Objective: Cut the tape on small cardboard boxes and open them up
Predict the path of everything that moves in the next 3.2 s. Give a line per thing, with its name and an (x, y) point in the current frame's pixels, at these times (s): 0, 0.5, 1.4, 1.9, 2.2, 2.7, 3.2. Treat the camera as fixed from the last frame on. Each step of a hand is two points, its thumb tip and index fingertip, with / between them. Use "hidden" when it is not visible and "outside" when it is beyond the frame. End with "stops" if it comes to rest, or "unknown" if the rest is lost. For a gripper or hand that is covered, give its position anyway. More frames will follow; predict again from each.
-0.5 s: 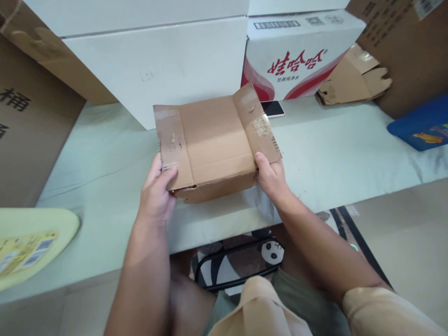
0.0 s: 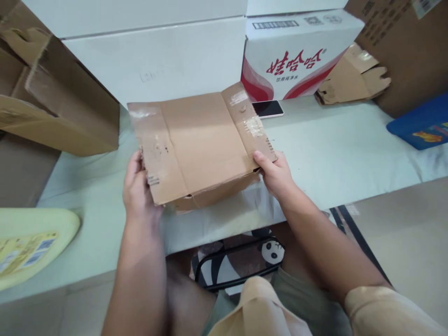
small brown cardboard box: (203, 147) (193, 170) (330, 84) (412, 37) (341, 81) stops
left hand: (157, 162)/(147, 147) (125, 154)/(143, 157) (113, 167)/(113, 158) (124, 165)/(123, 159) (116, 166)/(116, 160) (125, 162)/(125, 156) (70, 178)/(75, 179)
right hand: (252, 151)/(249, 156) (251, 151)/(251, 163) (352, 151)/(365, 158) (407, 95)/(417, 78) (341, 109)/(340, 105) (321, 107)/(320, 110) (190, 134)/(187, 135)

